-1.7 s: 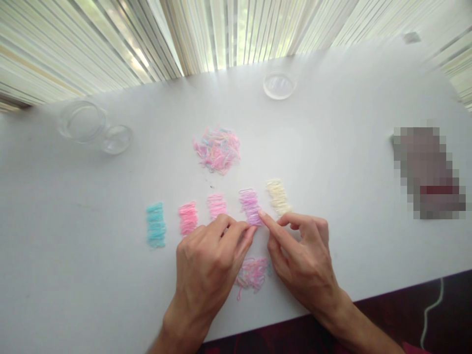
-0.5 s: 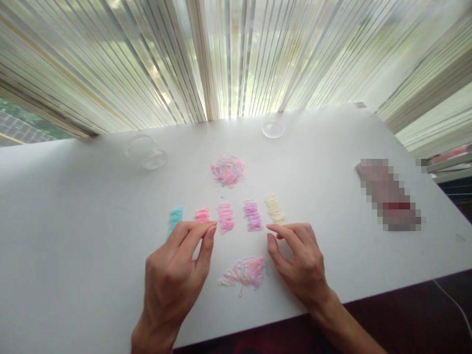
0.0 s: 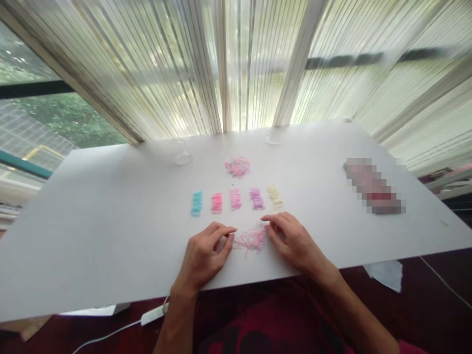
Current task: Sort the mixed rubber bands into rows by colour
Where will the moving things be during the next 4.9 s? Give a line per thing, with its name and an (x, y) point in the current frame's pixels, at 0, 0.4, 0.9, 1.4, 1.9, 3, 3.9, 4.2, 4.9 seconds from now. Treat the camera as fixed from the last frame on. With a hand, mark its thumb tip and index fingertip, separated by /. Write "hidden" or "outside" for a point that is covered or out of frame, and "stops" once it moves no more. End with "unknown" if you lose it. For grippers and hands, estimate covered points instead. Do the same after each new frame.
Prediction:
left hand: (231, 235)/(236, 231) (246, 245)/(248, 235) (243, 239)/(248, 236) (243, 240)/(247, 237) (242, 240)/(247, 236) (243, 240)/(247, 237) (241, 239)/(245, 236) (240, 239)/(243, 233) (242, 241)/(246, 238)
right hand: (268, 226)/(260, 221) (268, 235)/(260, 230) (262, 241)/(256, 236) (254, 239)/(252, 238) (256, 237)/(249, 238) (258, 237)/(252, 239) (257, 237)/(252, 237) (259, 235)/(253, 236) (256, 239)/(250, 236)

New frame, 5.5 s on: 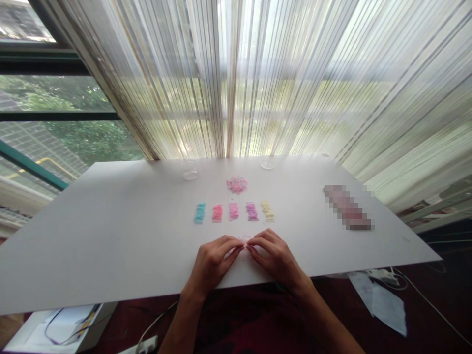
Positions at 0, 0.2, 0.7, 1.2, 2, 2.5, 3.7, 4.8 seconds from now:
pale yellow rubber band: hidden hidden hidden (249, 242) (271, 221) (271, 221) (270, 222) hidden
left hand: (239, 249)/(245, 247) (241, 250)/(245, 245) (239, 248)/(244, 245) (240, 247)/(242, 246) (239, 247)/(241, 244) (239, 247)/(241, 244) (228, 241)/(234, 236) (232, 248)/(232, 245)
right hand: (250, 246)/(245, 247) (251, 245)/(247, 247) (251, 245)/(248, 247) (251, 245)/(248, 245) (276, 223)/(274, 225) (277, 223)/(275, 225) (273, 230)/(268, 231) (253, 245)/(249, 246)

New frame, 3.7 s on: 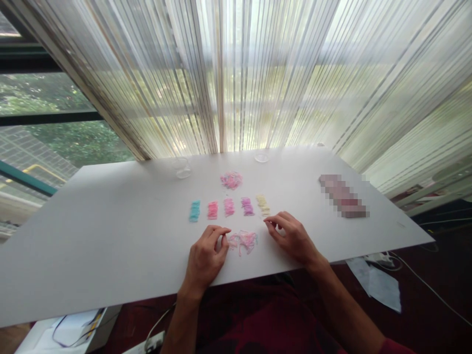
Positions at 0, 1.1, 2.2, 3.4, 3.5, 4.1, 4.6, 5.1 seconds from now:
pale yellow rubber band: hidden hidden hidden (253, 235) (265, 223) (268, 217) stops
left hand: (223, 237)/(229, 232) (228, 243)/(228, 241) (237, 246)/(239, 243) (236, 247)/(238, 243) stops
right hand: (268, 223)/(263, 224) (249, 239)/(245, 241) (246, 244)/(244, 243) (258, 237)/(255, 238) (268, 226)/(266, 228) (274, 221)/(271, 221) (271, 221)/(266, 219) (271, 221)/(267, 219)

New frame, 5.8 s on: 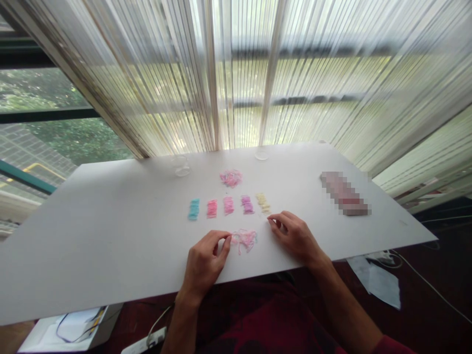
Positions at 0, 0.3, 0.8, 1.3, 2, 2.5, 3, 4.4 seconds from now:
light pink rubber band: hidden hidden hidden hidden hidden (242, 237) (228, 213) (230, 213)
left hand: (229, 240)/(231, 239) (220, 247)/(224, 239) (225, 245)/(227, 244) (232, 245)/(234, 243) (234, 242)/(236, 241) (239, 241)/(240, 238) (221, 217)/(222, 216) (224, 220)/(226, 216)
right hand: (272, 222)/(267, 222) (260, 235)/(256, 236) (250, 242)/(246, 242) (249, 243)/(243, 239) (251, 238)/(247, 240) stops

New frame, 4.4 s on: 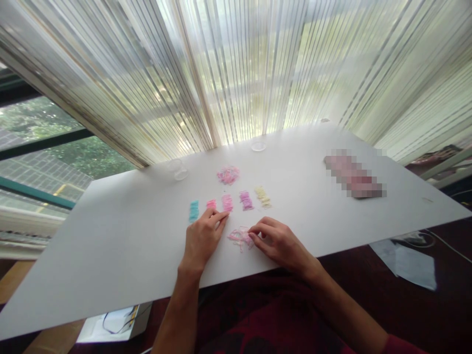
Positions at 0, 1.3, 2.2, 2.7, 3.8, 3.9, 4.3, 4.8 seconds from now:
light pink rubber band: hidden hidden hidden (239, 233) (228, 214) stops
left hand: (224, 218)/(226, 214) (229, 240)/(232, 238) (237, 239)/(238, 233) (235, 236)/(237, 233) (227, 219)/(228, 214) (227, 219)/(228, 214) (226, 218)/(228, 213) (227, 233)/(229, 230)

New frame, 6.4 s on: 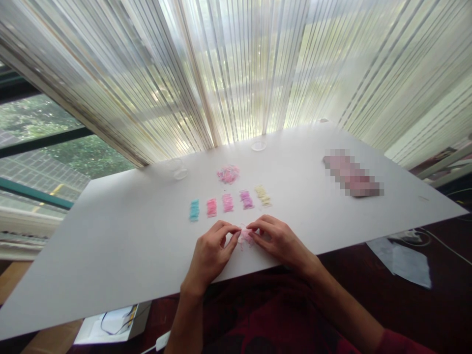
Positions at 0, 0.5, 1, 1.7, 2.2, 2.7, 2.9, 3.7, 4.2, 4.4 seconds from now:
bright pink rubber band: hidden (240, 230) (229, 222) (213, 217) (211, 218) (212, 217) (212, 217) (212, 216) hidden hidden
left hand: (239, 234)/(242, 231) (237, 235)/(239, 233) (226, 224)/(228, 223) (210, 221)/(213, 219) (204, 222)/(205, 219) (211, 224)/(213, 219) (211, 223)/(213, 218) (238, 237)/(239, 232) (236, 236)/(238, 234) (234, 236)/(236, 234)

